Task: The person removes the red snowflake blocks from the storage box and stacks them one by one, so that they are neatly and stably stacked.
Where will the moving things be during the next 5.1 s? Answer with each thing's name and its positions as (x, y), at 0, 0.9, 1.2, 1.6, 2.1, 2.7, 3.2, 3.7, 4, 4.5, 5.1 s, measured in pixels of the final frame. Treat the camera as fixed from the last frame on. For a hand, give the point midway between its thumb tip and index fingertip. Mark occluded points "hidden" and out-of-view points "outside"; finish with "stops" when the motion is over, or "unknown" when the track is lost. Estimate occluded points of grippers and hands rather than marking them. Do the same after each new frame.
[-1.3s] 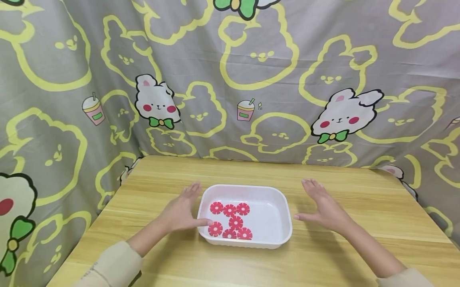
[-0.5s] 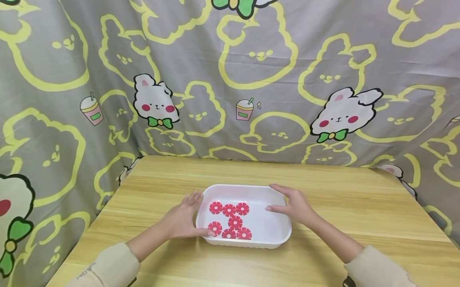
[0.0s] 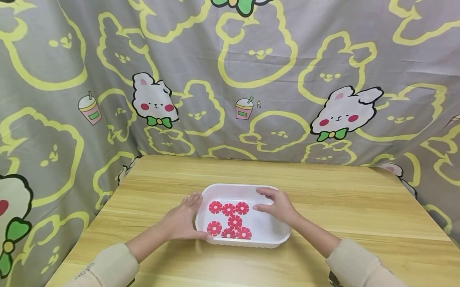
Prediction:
red snowflake block: (242, 208) (242, 208) (242, 208) (242, 208) (243, 209) (244, 202) (248, 198) (260, 200) (270, 202) (284, 203) (302, 207)
right hand: (256, 200) (244, 205) (245, 209) (246, 212) (245, 212) (246, 204) (252, 201) (264, 204) (275, 207) (289, 208) (309, 213)

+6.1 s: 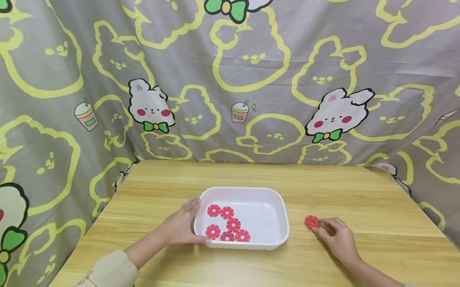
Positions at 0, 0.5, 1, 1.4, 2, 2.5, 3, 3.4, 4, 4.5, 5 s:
right hand: (318, 228) (317, 229) (318, 224) (310, 206) (288, 195) (264, 193) (246, 195) (234, 198) (230, 210) (229, 214) (230, 215)

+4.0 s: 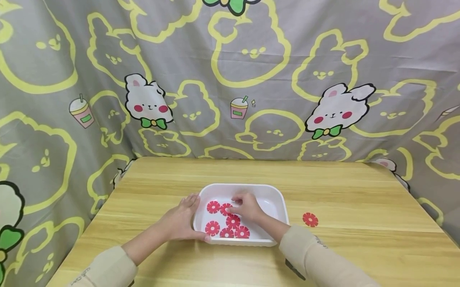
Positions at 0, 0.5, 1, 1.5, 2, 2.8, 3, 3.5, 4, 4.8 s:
red snowflake block: (226, 210) (227, 209) (227, 209) (230, 206) (236, 203) (251, 199) (256, 200) (271, 201) (288, 203) (309, 213)
right hand: (229, 208) (229, 211) (229, 212) (231, 209) (239, 205) (254, 203) (260, 204) (276, 205) (295, 208) (315, 218)

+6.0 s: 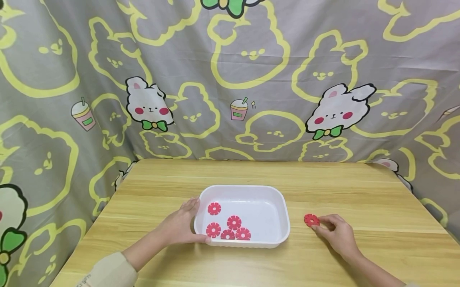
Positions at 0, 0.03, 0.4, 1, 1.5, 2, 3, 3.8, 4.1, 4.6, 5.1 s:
right hand: (318, 226) (318, 226) (318, 226) (318, 226) (318, 226) (318, 226) (293, 200) (250, 206) (240, 212) (235, 223) (236, 224)

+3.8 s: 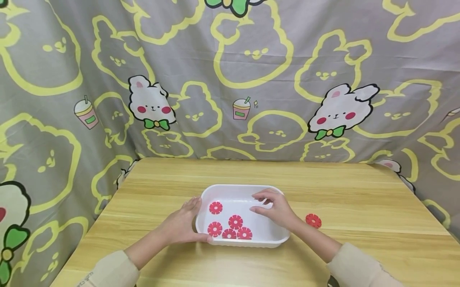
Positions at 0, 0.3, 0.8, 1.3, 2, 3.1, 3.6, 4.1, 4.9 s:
red snowflake block: (236, 222) (236, 222) (236, 222) (235, 222) (236, 216) (258, 206) (275, 205) (293, 207) (311, 216)
right hand: (252, 205) (242, 212) (237, 222) (238, 224) (239, 219) (262, 209) (281, 209) (301, 211) (318, 220)

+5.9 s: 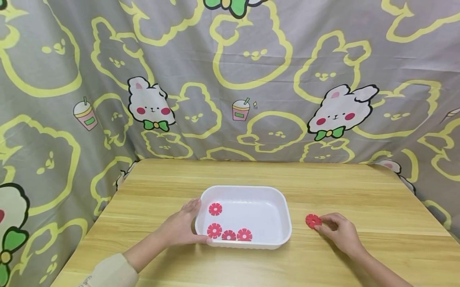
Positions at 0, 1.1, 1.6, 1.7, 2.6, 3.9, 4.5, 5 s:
red snowflake block: (244, 235) (244, 235) (244, 235) (244, 235) (244, 235) (244, 235) (245, 233) (245, 224)
right hand: (319, 225) (306, 202) (287, 204) (283, 204) (249, 221) (248, 235) (249, 234) (251, 225)

